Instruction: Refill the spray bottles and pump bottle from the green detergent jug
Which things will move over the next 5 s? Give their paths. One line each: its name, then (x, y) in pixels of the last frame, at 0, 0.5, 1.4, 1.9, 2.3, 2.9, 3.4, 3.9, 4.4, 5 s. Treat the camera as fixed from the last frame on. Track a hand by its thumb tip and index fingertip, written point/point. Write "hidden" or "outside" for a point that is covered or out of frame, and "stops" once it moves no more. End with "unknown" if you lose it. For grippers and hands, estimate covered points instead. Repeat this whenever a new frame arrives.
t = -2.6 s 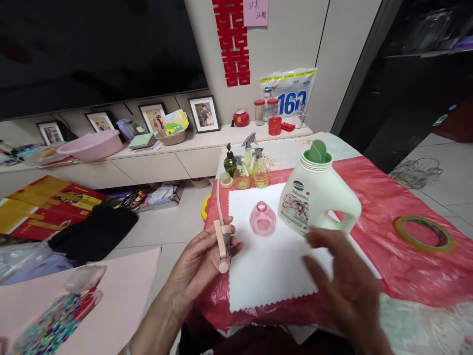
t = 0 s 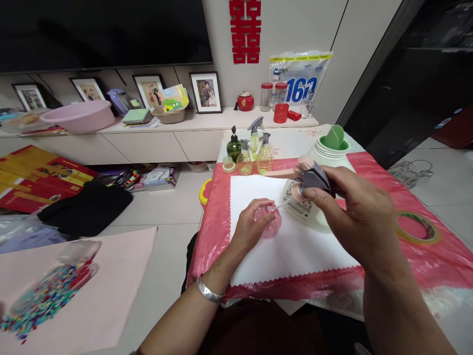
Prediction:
pink and gray spray head: (310, 178) (276, 193) (267, 197) (263, 197) (265, 200) (266, 199) stops
left hand: (274, 215)/(273, 206) (275, 214)/(273, 203) (274, 213)/(271, 203) (268, 210)/(266, 201) (268, 210)/(267, 201) (262, 209)/(263, 204) (262, 208)/(263, 205) (262, 209)/(263, 205) (263, 210)/(261, 204) (266, 215)/(261, 204)
right hand: (307, 189)/(307, 177) (281, 199)/(276, 196) (271, 202)/(262, 195) (269, 203)/(263, 194) (274, 211)/(272, 199) (267, 212)/(267, 205) stops

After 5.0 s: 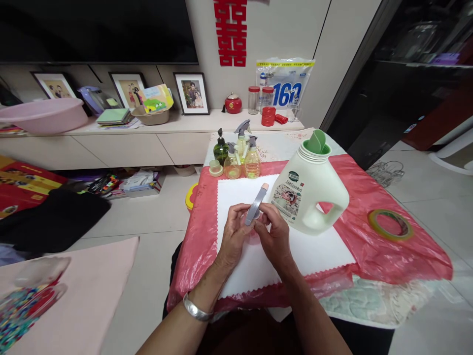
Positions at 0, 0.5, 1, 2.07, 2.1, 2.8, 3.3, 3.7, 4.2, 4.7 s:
left hand: (253, 221)/(248, 210) (255, 218)/(249, 211) (254, 217)/(250, 211) (256, 216)/(251, 208) (256, 216)/(251, 208) (248, 214)/(248, 209) (255, 219)/(249, 210) (248, 216)/(247, 211) (246, 213)/(248, 209) (247, 212)/(247, 208)
right hand: (255, 219)/(253, 208) (254, 220)/(254, 215) (259, 219)/(254, 221) (254, 219)/(254, 213) (253, 219)/(253, 212) (252, 218)/(254, 214) (251, 220)/(253, 216) (254, 219)/(249, 217) (251, 219)/(251, 213) (253, 218)/(253, 223)

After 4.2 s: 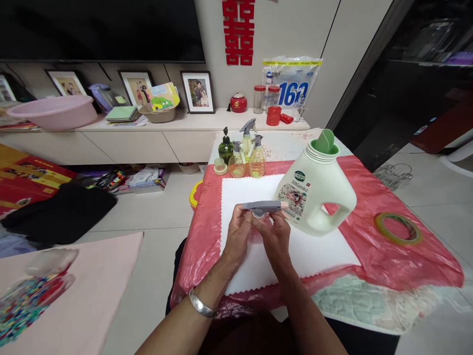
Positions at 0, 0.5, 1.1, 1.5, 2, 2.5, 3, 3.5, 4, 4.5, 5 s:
pink translucent bottle: (256, 233) (258, 232) (258, 232) (258, 232) (258, 232) (257, 232) (258, 232) (259, 231) (258, 231) (259, 226) (266, 225)
pink and gray spray head: (263, 206) (265, 206) (265, 204) (265, 206) (266, 206) (264, 208) (265, 208) (265, 208) (263, 208) (269, 206) (309, 198)
left hand: (250, 211)/(253, 207) (252, 211)/(252, 207) (256, 213)/(252, 207) (252, 211)/(252, 206) (254, 211)/(251, 205) (251, 210)/(252, 207) (253, 210)/(252, 206) (253, 210)/(253, 206) (252, 208)/(252, 206) (242, 218)/(246, 212) (243, 225)/(259, 212)
right hand: (255, 217)/(256, 212) (257, 217)/(257, 222) (261, 217)/(255, 213) (259, 217)/(257, 207) (262, 217)/(255, 220) (256, 219)/(258, 212) (257, 218)/(259, 211) (262, 218)/(258, 209) (257, 217)/(257, 210) (251, 238)/(257, 211) (259, 237)/(275, 202)

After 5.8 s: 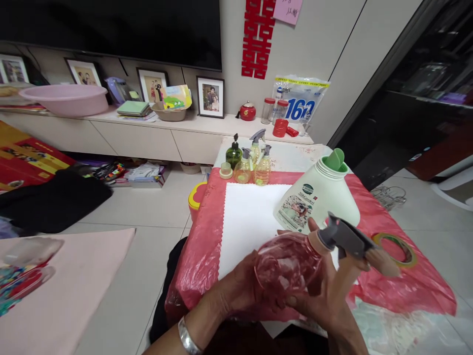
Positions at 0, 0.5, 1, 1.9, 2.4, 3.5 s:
pink translucent bottle: (288, 265) (405, 255) (364, 194) (345, 184) stops
pink and gray spray head: (351, 242) outside (384, 174) (354, 164) stops
pale green detergent jug: (318, 200) (318, 200) (318, 200) (318, 200) (318, 211) (316, 211)
left hand: (259, 249)/(288, 265) (254, 231)/(257, 224) (247, 227)/(246, 217) (247, 225)/(248, 217) (248, 227)/(252, 219) (272, 143)/(269, 145)
right hand: (287, 295)/(307, 226) (395, 260)/(443, 231) (348, 193)/(382, 179) (364, 196)/(356, 198) (341, 230)/(329, 221) (337, 231)/(325, 227)

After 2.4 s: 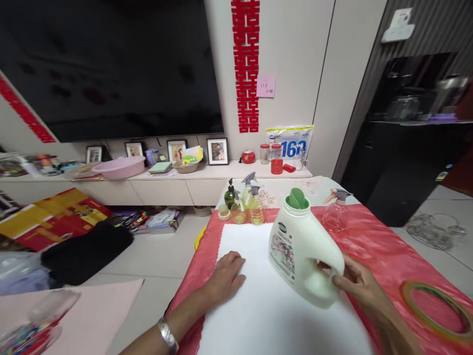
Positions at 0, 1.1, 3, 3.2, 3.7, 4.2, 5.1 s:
pale green detergent jug: (301, 251) (304, 251) (304, 241) stops
yellow ribbed bottle: (256, 211) (256, 211) (254, 301) (258, 308) (263, 332) (261, 344) (214, 268)
gray and pale green spray head: (253, 191) (253, 191) (255, 262) (257, 260) (262, 271) (272, 261) (258, 277)
left hand: (241, 275)/(247, 265) (256, 185)/(255, 187) (271, 320)/(255, 278) (272, 329)/(258, 289) (276, 345)/(268, 305) (268, 354)/(271, 318) (226, 267)/(217, 252)
right hand: (333, 276)/(323, 264) (327, 276)/(320, 272) (256, 292)/(257, 275) (260, 287)/(262, 272) (269, 286)/(257, 272) (272, 279)/(263, 263) (270, 283)/(264, 269)

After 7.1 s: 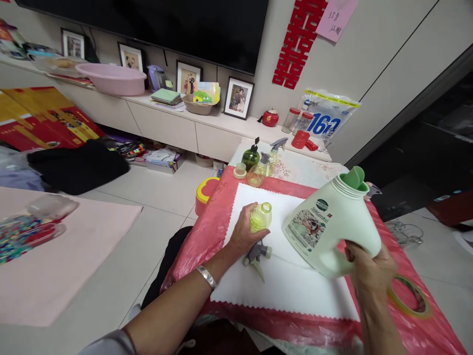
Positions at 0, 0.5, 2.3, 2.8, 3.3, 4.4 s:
pale green detergent jug: (331, 226) (355, 246) (346, 246) hidden hidden hidden
right hand: (349, 243)/(356, 248) (388, 251)/(391, 245) (376, 235)/(367, 231) unknown

